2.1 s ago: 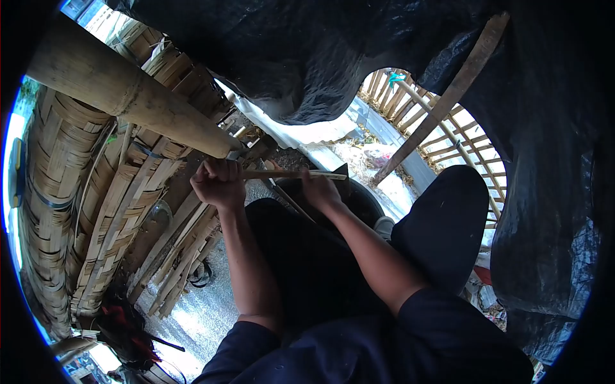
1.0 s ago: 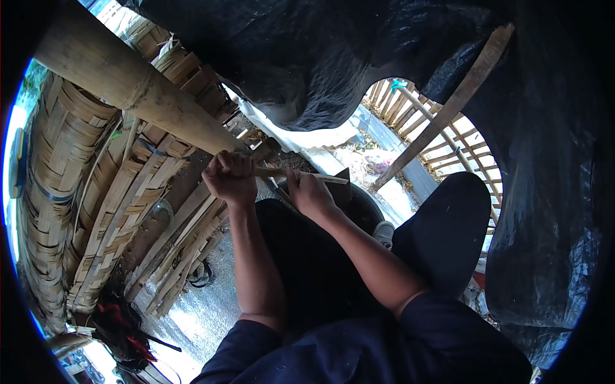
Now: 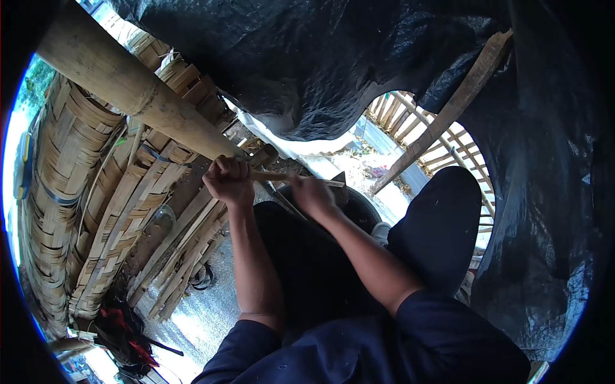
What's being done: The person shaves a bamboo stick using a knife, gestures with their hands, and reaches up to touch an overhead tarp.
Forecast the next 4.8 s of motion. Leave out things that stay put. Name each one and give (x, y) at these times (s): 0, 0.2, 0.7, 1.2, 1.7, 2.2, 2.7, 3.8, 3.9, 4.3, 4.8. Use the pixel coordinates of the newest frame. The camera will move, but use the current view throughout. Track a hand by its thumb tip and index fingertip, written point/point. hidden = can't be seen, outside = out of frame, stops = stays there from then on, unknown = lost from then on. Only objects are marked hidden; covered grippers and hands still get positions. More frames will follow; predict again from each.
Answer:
thin bamboo stick: (279, 177) (277, 178) (278, 176) (269, 179) (273, 177) (275, 177) (273, 176) (272, 159) (272, 157) (275, 152) (281, 166)
knife with blue patterned handle: (280, 176) (280, 176) (276, 175) (271, 173) (274, 174) hidden hidden (239, 135) stops
long wooden plank: (448, 115) (448, 115) (448, 115) (448, 115) (448, 115) (448, 115) (448, 115) (329, 98) (331, 98) (328, 106) (377, 95)
left hand: (211, 165)/(224, 175) (208, 171)/(221, 179) (213, 169)/(226, 179) (203, 174)/(217, 183) (216, 170)/(229, 181) (211, 168)/(226, 177) (215, 162)/(231, 173) (236, 135)/(253, 137) stops
right hand: (292, 175)/(302, 196) (285, 172)/(294, 196) (297, 172)/(306, 188) (276, 177)/(287, 186) (278, 176)/(286, 194) (307, 169)/(320, 185) (324, 129)/(348, 145) (306, 72)/(319, 55) (305, 64)/(318, 48) (305, 74)/(315, 62) (373, 110)/(378, 106)

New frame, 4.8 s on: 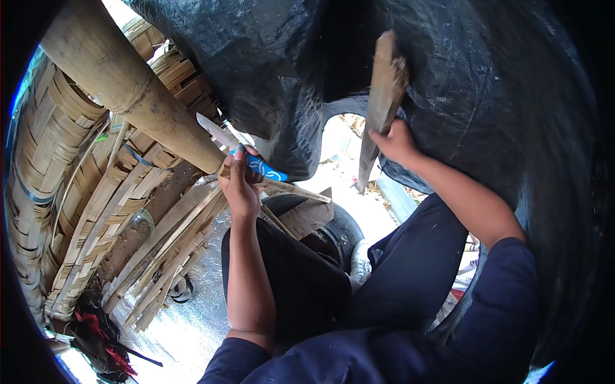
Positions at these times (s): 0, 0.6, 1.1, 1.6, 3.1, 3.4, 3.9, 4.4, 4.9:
thin bamboo stick: (282, 187) (296, 190) (315, 184) (324, 190) (306, 194) (306, 192) (312, 189) (308, 199) (335, 225)
knife with blue patterned handle: (239, 152) (242, 157) (268, 155) (276, 155) (330, 162) (331, 161) (336, 159) (332, 166) (345, 166)
long wooden plank: (380, 117) (435, 122) (425, 110) (427, 111) (421, 119) stops
left hand: (237, 151)/(252, 153) (237, 157)/(252, 159) (259, 159)/(274, 158) (272, 156)/(286, 161) (265, 196)/(276, 193) (261, 191)/(272, 176) (254, 221)/(250, 194) (357, 206)/(338, 130) (286, 209)/(307, 219)
right hand: (373, 131)/(378, 127) (452, 107)/(465, 103) (440, 93)/(453, 97) (435, 109)/(442, 109) (323, 181)/(319, 185) (325, 180)/(319, 183) (328, 181)/(322, 187) (323, 184)/(319, 192) (347, 181)/(336, 175)

